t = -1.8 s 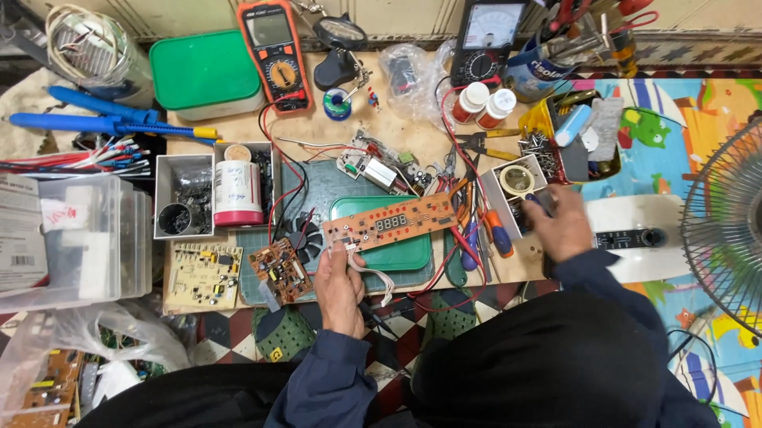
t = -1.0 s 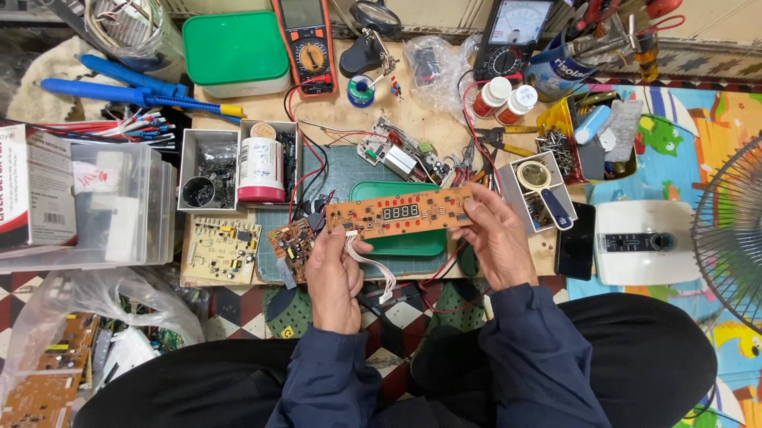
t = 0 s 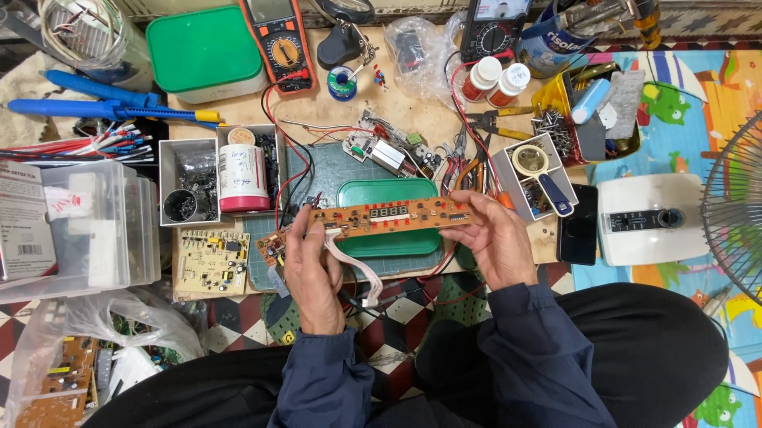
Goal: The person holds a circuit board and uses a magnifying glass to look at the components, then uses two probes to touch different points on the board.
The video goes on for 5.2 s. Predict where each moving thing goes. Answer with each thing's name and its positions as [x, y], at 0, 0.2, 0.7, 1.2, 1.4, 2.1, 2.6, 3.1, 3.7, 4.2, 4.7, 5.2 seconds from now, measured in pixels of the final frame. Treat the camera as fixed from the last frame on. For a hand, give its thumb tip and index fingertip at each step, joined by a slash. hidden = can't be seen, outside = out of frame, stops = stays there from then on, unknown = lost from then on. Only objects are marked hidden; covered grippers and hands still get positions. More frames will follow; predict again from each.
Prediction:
long circuit board with digit display: [391, 216] [383, 209] [373, 208] [370, 207] [369, 207] [367, 204] [366, 201] [361, 221] [361, 222] [359, 208] [357, 210] [366, 208]
left hand: [316, 230]/[309, 212] [291, 223]/[308, 226] [308, 228]/[311, 235] [314, 232]/[310, 231] [312, 233]/[308, 231] [309, 229]/[303, 226] [298, 224]/[298, 223] [257, 245]/[278, 219] [270, 238]/[279, 215] [273, 230]/[289, 233] [285, 233]/[291, 238] [308, 234]/[307, 234]
right hand: [475, 202]/[457, 192] [465, 208]/[444, 198] [440, 200]/[433, 199] [434, 205]/[429, 200] [433, 205]/[430, 199] [426, 204]/[431, 196] [425, 197]/[431, 193] [426, 216]/[436, 194] [422, 219]/[435, 198] [416, 211]/[428, 208] [425, 203]/[421, 206] [426, 213]/[430, 208]

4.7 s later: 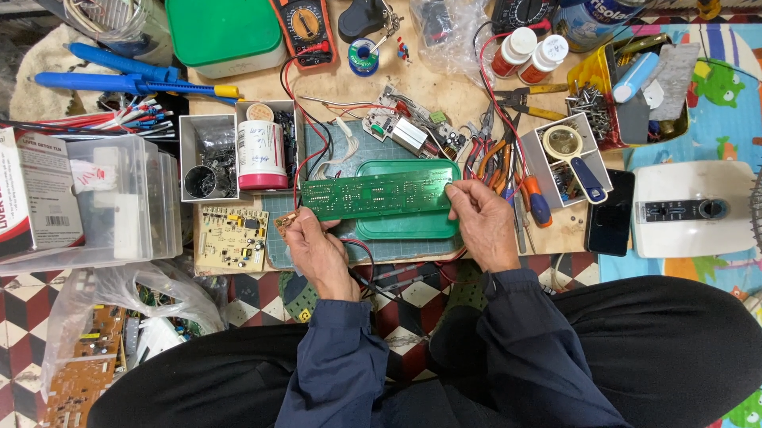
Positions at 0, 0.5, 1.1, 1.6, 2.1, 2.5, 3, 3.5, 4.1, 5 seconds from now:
red multimeter probe: hidden hidden [496, 210] [496, 210] [486, 200] [499, 192] [541, 202] [562, 201] [499, 206] [502, 214]
black multimeter probe: hidden hidden hidden [402, 293] [400, 241] [414, 270] [394, 229] [393, 199] [382, 201] [383, 209]
left hand: [304, 216]/[309, 221] [326, 217]/[326, 217] [433, 249]/[422, 238] [380, 243]/[400, 234] [408, 248]/[395, 229] [404, 233]/[416, 215] [416, 206]/[401, 184] [416, 189]/[409, 171] [401, 187]/[404, 170] [404, 195]/[409, 177]
right hand: [449, 189]/[444, 191] [449, 199]/[453, 194] [444, 224]/[452, 192] [425, 306]/[410, 293] [487, 201]/[487, 197] [490, 196]/[497, 186] [549, 197]/[529, 167] [553, 207]/[539, 167] [486, 187]/[481, 173] [494, 194]/[482, 183]

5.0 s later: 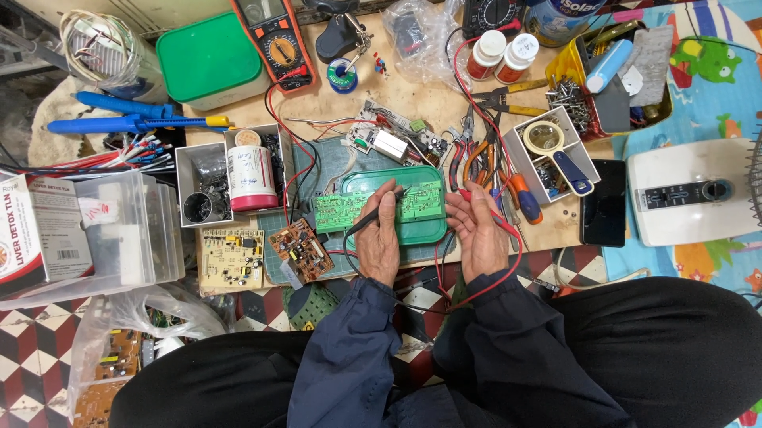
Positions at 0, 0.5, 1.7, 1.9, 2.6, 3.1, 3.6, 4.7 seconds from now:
red multimeter probe: [488, 212] [489, 218] [476, 226] stops
black multimeter probe: [370, 216] [302, 239] [397, 218] [401, 220] stops
left hand: [389, 200]/[394, 183] [300, 214]/[311, 201] [416, 204]/[412, 190] [424, 213]/[421, 195] stops
right hand: [479, 192]/[469, 183] [467, 197]/[467, 185] [456, 213]/[464, 201] [457, 213]/[463, 202] [457, 214]/[461, 206] stops

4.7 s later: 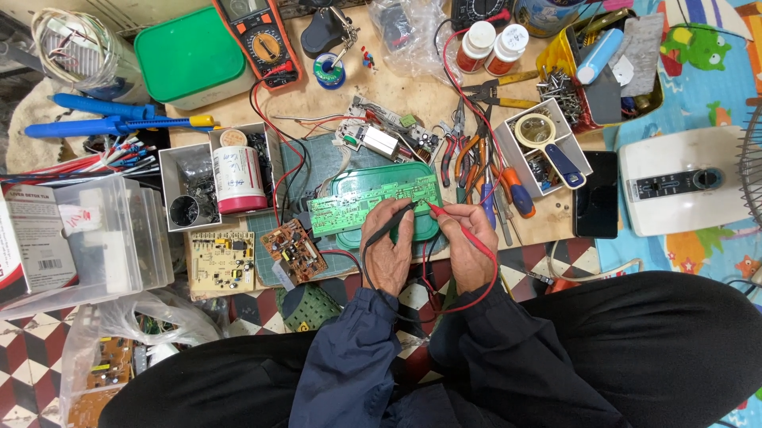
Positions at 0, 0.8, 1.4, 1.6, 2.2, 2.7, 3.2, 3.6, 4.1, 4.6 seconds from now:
red multimeter probe: [460, 228] [461, 228] [460, 227] [461, 227] [452, 242] [470, 248] [378, 261] [371, 233] [387, 223] [387, 220]
black multimeter probe: [391, 224] [389, 224] [389, 223] [389, 222] [442, 269] [458, 254] [467, 248] [461, 240] [466, 237] [473, 222]
left hand: [409, 216]/[409, 201] [409, 216]/[410, 201] [407, 215]/[409, 201] [407, 215]/[410, 200] [439, 253]/[439, 241] [416, 254]/[415, 213] [379, 228]/[388, 206] [391, 214]/[394, 200] [409, 210]/[407, 196] [404, 209]/[406, 200]
right hand: [440, 217]/[444, 208] [441, 215]/[445, 207] [441, 215]/[444, 207] [439, 216]/[443, 207] [438, 253]/[427, 216] [446, 254]/[432, 235] [459, 240]/[451, 214] [451, 226]/[443, 227] [437, 229]/[435, 221] [443, 212]/[447, 199]

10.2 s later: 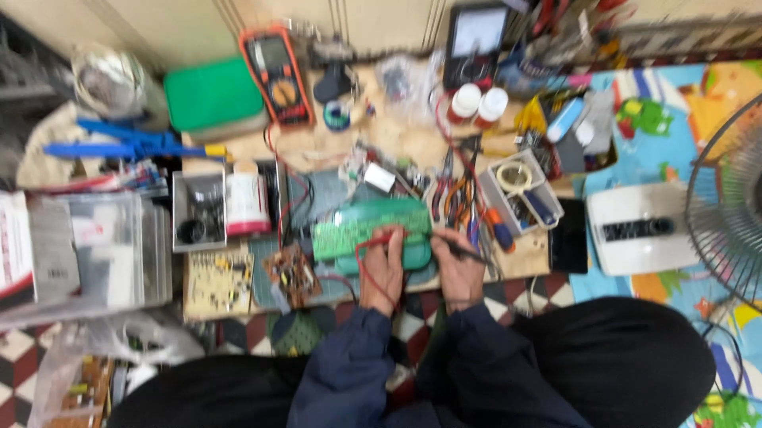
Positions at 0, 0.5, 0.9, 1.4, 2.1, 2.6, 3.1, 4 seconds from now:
red multimeter probe: [380, 239] [383, 234] [382, 219] [381, 211] [379, 184] stops
black multimeter probe: [462, 250] [467, 248] [473, 243] [469, 243] [467, 217] [471, 209] stops
left hand: [397, 226]/[401, 226] [400, 230]/[405, 229] [401, 224]/[401, 233] [403, 218]/[399, 221] [399, 194]/[400, 200] [407, 189]/[405, 196] [409, 187]/[405, 194] [401, 189]/[400, 198]
right hand: [433, 237]/[435, 230] [433, 238]/[437, 228] [440, 237]/[442, 228] [438, 239]/[440, 228] [439, 222]/[441, 212] [438, 217]/[437, 210] stops

